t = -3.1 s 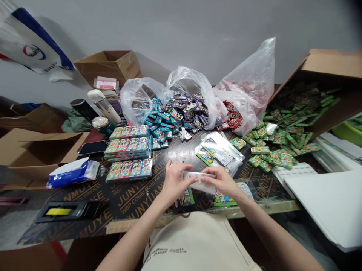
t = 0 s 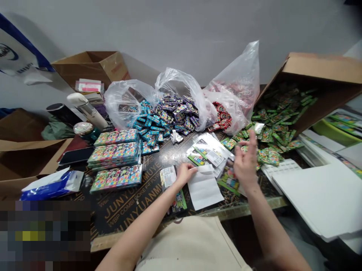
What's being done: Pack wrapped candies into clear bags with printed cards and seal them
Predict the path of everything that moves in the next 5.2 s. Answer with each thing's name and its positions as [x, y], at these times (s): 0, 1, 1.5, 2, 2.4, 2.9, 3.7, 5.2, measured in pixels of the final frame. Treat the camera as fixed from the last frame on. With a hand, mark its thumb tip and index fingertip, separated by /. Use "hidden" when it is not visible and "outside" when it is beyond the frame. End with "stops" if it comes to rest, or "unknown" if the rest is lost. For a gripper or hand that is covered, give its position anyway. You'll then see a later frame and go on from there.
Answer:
white label backing sheet: [204, 187] [188, 196] stops
clear candy bag with printed card: [173, 190] [167, 199] [164, 203] [158, 189] [168, 171] [156, 202] [150, 208] [115, 184]
left hand: [199, 169]/[198, 171] [171, 176]/[174, 175] [173, 178]/[171, 177] [157, 168]/[157, 171] [153, 182]/[151, 177] [163, 180]/[165, 173] [156, 185]/[159, 184] [124, 196]/[126, 183]
right hand: [238, 150]/[250, 134] [177, 165]/[179, 145] [172, 171]/[176, 148] [187, 159]/[195, 146] [190, 165]/[197, 150] [172, 181]/[171, 163] [166, 188]/[161, 177] [179, 165]/[181, 157]

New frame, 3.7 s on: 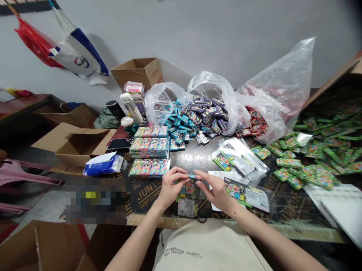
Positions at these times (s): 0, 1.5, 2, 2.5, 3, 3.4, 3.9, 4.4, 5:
clear candy bag with printed card: [188, 196] [154, 170] [148, 166] stops
clear candy bag with printed card: hidden [238, 160] [234, 159] [197, 183] [198, 197] [194, 196] [192, 184] [201, 182] [185, 193]
left hand: [189, 179]/[191, 178] [162, 182]/[165, 171] [168, 173]/[168, 165] [194, 169]/[205, 169] [205, 187]/[211, 179] [197, 178]/[201, 175] [187, 167]/[188, 175] [192, 172]/[192, 166] [197, 207]/[198, 179]
right hand: [199, 184]/[195, 172] [208, 165]/[209, 158] [235, 162]/[235, 158] [197, 187]/[192, 176] [206, 186]/[206, 178] [204, 173]/[203, 161] [197, 191]/[192, 185] [202, 183]/[198, 176] [179, 151]/[184, 141]

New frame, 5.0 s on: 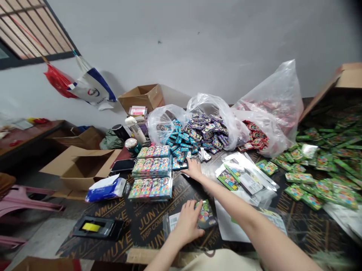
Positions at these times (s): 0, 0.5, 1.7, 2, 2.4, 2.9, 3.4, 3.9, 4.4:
clear candy bag with printed card: [189, 220] [185, 222] [190, 228] [189, 226] [189, 219] [192, 215] [190, 218] stops
blue wrapped candy: [182, 166] [196, 174] [215, 210] [218, 206] [218, 213] hidden hidden hidden hidden
purple wrapped candy: hidden hidden [208, 156] [208, 156] [208, 156] [208, 156] [206, 155] [216, 196] [222, 209]
left hand: [205, 237]/[203, 202] [203, 233]/[196, 196] [212, 210]/[211, 212] [211, 219]/[208, 204] [201, 231]/[199, 197] [202, 226]/[197, 192] [203, 236]/[200, 199] [216, 194]/[215, 201] [202, 230]/[203, 197]
right hand: [182, 170]/[186, 159] [203, 181]/[199, 167] [215, 212]/[210, 191] [223, 220]/[217, 195] [224, 228]/[217, 201] [218, 214]/[216, 194] [209, 159]/[208, 154] [218, 201]/[215, 174] [224, 224]/[218, 198]

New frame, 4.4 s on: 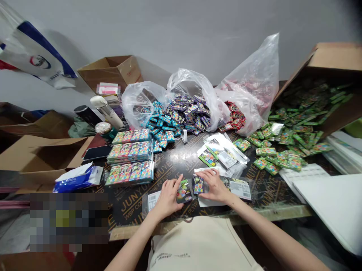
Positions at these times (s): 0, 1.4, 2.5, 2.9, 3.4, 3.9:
clear candy bag with printed card: [169, 196] [174, 191] [170, 195] [168, 196] [171, 196] [167, 192]
red wrapped candy: hidden hidden [202, 176] [199, 181] [196, 189] [193, 188]
left hand: [181, 204]/[183, 176] [182, 194]/[177, 169] [200, 170]/[198, 172] [194, 195]/[187, 175] [181, 205]/[180, 176] [191, 187]/[190, 177]
right hand: [201, 196]/[197, 176] [196, 193]/[192, 175] [208, 165]/[198, 175] [201, 193]/[198, 174] [200, 201]/[194, 178] [196, 199]/[190, 177]

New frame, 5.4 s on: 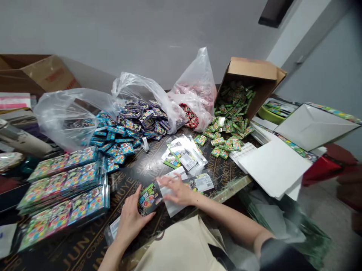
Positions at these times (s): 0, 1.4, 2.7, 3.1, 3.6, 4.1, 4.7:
clear candy bag with printed card: [136, 213] [131, 220] [145, 197] [150, 211] [147, 213] [148, 214] [154, 237]
green wrapped candy: hidden [163, 190] [137, 176] [146, 192] [145, 189] [148, 207] [153, 234]
left hand: [151, 209]/[140, 186] [147, 223]/[138, 193] [143, 190]/[137, 185] [141, 199]/[146, 193] [137, 193]/[139, 187] [141, 190]/[143, 190] [142, 253]/[151, 247]
right hand: [165, 194]/[160, 177] [166, 201]/[160, 182] [145, 165]/[142, 172] [155, 181]/[154, 184] [153, 181]/[151, 178] [152, 184]/[151, 183] [170, 227]/[159, 229]

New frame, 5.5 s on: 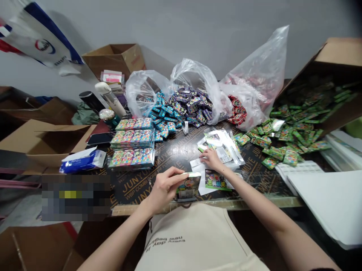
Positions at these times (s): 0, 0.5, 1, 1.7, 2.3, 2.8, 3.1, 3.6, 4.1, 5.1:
clear candy bag with printed card: [187, 187] [187, 185] [184, 186] [181, 180] [165, 173] [184, 179] [186, 179] stops
left hand: [181, 181]/[190, 176] [185, 179]/[185, 182] [183, 179]/[184, 175] [180, 172]/[183, 164] [147, 180]/[146, 177] [173, 161]/[178, 161] [177, 160]/[180, 158] [184, 161]/[184, 161] [187, 164]/[188, 166] [185, 165]/[192, 163]
right hand: [201, 159]/[200, 158] [203, 156]/[203, 159] [186, 173]/[188, 176] [189, 173]/[187, 161] [189, 157]/[188, 156] [196, 154]/[191, 152] [193, 156]/[192, 153] [194, 160]/[192, 158] [198, 161]/[195, 162] [195, 165]/[195, 169]

